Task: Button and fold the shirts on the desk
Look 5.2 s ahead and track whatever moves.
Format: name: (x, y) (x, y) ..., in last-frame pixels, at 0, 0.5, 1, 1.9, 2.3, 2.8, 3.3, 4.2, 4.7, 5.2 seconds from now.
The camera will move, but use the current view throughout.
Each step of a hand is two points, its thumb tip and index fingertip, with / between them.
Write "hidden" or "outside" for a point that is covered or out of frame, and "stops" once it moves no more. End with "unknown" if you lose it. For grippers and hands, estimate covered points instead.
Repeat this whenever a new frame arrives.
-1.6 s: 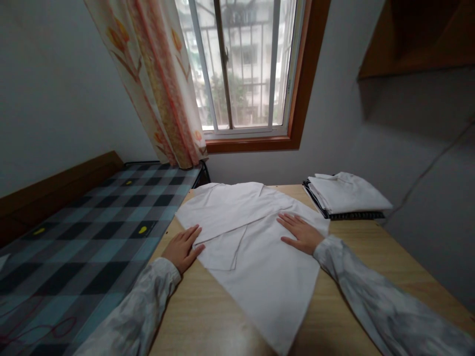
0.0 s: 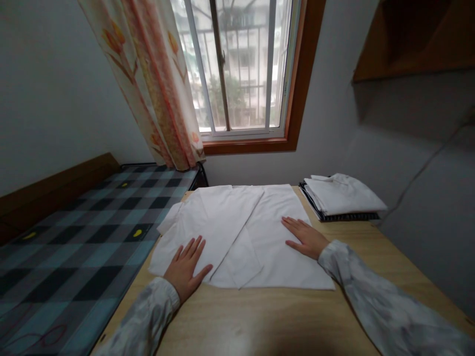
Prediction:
white shirt: (241, 235) (244, 236) (244, 234) (248, 221) (248, 221) (248, 219) (247, 220) (246, 227) (249, 230) (249, 230)
left hand: (208, 266)/(207, 241) (202, 286)/(208, 260) (184, 275)/(190, 267) (188, 235)/(185, 238) (186, 234)/(180, 240) (184, 233)/(182, 233) (239, 248)/(245, 231) (225, 254)/(226, 233) (248, 248)/(253, 229) (211, 247)/(209, 230)
right hand: (287, 242)/(280, 221) (302, 249)/(293, 229) (322, 271)/(309, 263) (315, 221)/(316, 226) (309, 222)/(316, 230) (313, 223)/(315, 226) (277, 240)/(272, 223) (298, 245)/(296, 225) (259, 250)/(259, 227) (291, 244)/(288, 224)

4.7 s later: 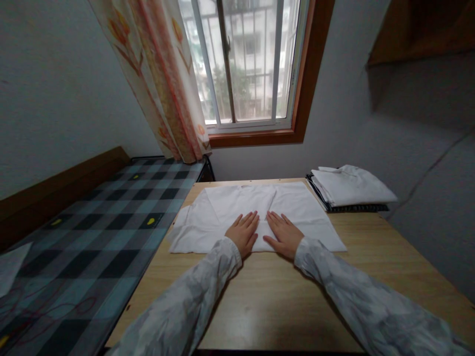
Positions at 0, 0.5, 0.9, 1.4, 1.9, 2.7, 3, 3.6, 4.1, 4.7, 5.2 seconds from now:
white shirt: (256, 218) (256, 218) (256, 219) (256, 226) (258, 226) (259, 225) (260, 233) stops
left hand: (254, 236)/(259, 218) (219, 234)/(216, 219) (204, 235)/(195, 220) (200, 238)/(193, 223) (210, 206)/(206, 195) (210, 192)/(207, 192) unknown
right hand: (265, 237)/(265, 216) (296, 233)/(294, 214) (314, 235)/(313, 217) (320, 245)/(317, 223) (306, 200)/(301, 197) (303, 187)/(303, 186) (321, 208)/(318, 207) (319, 221)/(307, 212) (317, 233)/(316, 228) (318, 227)/(322, 229) (313, 225)/(311, 224)

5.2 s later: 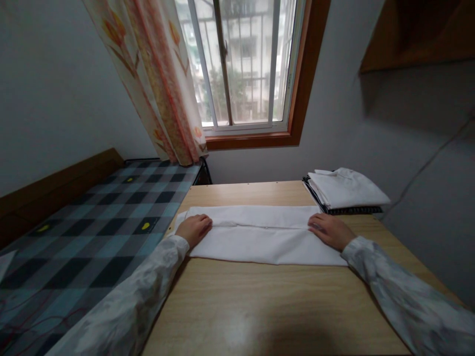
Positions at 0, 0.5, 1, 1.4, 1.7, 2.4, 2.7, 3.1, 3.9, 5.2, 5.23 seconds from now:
white shirt: (258, 234) (260, 238) (259, 241) (258, 243) (256, 241) (248, 238) (248, 238) (248, 238) (255, 233) stops
left hand: (210, 226)/(211, 225) (206, 229)/(209, 227) (207, 237)/(209, 236) (205, 223)/(204, 217) (206, 227)/(194, 215) (259, 249)/(259, 224) (256, 246)/(257, 224) (239, 236)/(241, 220) (225, 219)/(220, 207) (240, 229)/(238, 212) (246, 230)/(246, 213)
right hand: (311, 228)/(308, 227) (316, 225)/(313, 228) (317, 231)/(315, 235) (311, 229)/(314, 233) (300, 231)/(300, 214) (264, 249)/(263, 222) (276, 242)/(274, 220) (306, 235)/(305, 216) (316, 236)/(316, 219) (322, 224)/(328, 217) (321, 223)/(326, 219)

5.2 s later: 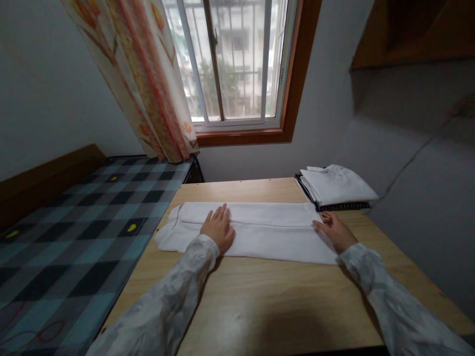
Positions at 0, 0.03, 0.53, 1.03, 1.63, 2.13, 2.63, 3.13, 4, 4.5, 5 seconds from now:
white shirt: (245, 229) (245, 230) (247, 228) (241, 229) (240, 219) (241, 218) (258, 221) (271, 232) (272, 233) (269, 230) (268, 210)
left hand: (232, 229)/(230, 212) (239, 230)/(238, 212) (268, 235)/(267, 217) (275, 236)/(272, 227) (255, 241)/(263, 223) (245, 232)/(248, 213) (240, 213)/(245, 202) (254, 218)/(248, 206) (238, 245)/(248, 229) (248, 238)/(250, 234) (250, 210)/(245, 226)
right hand: (313, 221)/(319, 214) (313, 221)/(317, 216) (309, 213)/(306, 211) (290, 220)/(282, 216) (313, 240)/(323, 249) (287, 214)/(285, 203) (298, 231)/(299, 229) (295, 232)/(298, 233) (301, 240)/(285, 229) (291, 226)/(284, 226) unknown

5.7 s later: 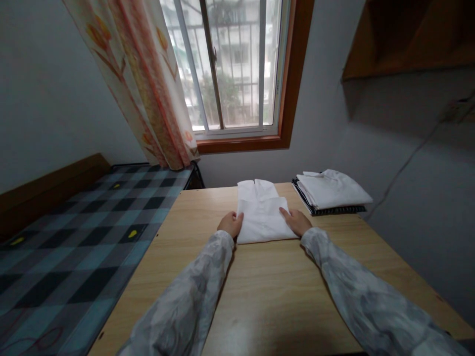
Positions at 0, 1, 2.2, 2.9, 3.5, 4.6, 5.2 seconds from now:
white shirt: (263, 215) (262, 217) (266, 230) (264, 217) (266, 217) (263, 213) (264, 212)
left hand: (241, 214)/(239, 221) (239, 218)/(237, 220) (234, 286)/(244, 244) (241, 232)/(238, 244) (243, 236)/(246, 238) (242, 209)/(240, 202) (247, 206)/(244, 197)
right hand: (279, 209)/(282, 217) (279, 214)/(283, 214) (307, 262)/(291, 241) (294, 242)/(280, 231) (290, 233)/(290, 238) (281, 213)/(283, 213) (279, 207)/(283, 209)

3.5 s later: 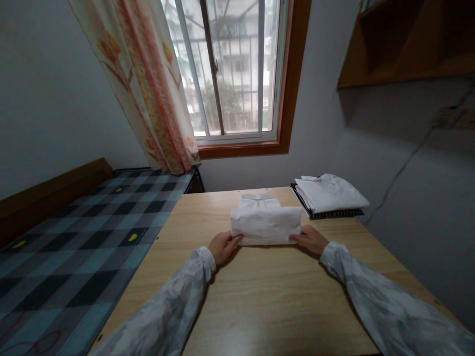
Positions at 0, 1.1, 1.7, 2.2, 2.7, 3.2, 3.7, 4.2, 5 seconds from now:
left hand: (242, 239)/(245, 241) (241, 213)/(240, 205) (246, 210)/(243, 200) (242, 206)/(240, 206) (238, 201)/(236, 209) (238, 203)/(237, 198) (241, 202)/(239, 202) (249, 205)/(249, 200) (250, 215)/(245, 204)
right hand: (288, 236)/(288, 242) (279, 216)/(282, 216) (277, 211)/(282, 213) (277, 202)/(281, 205) (276, 198)/(279, 204) (277, 199)/(277, 198) (275, 200)/(277, 200) (275, 198)/(274, 194) (267, 213)/(269, 201)

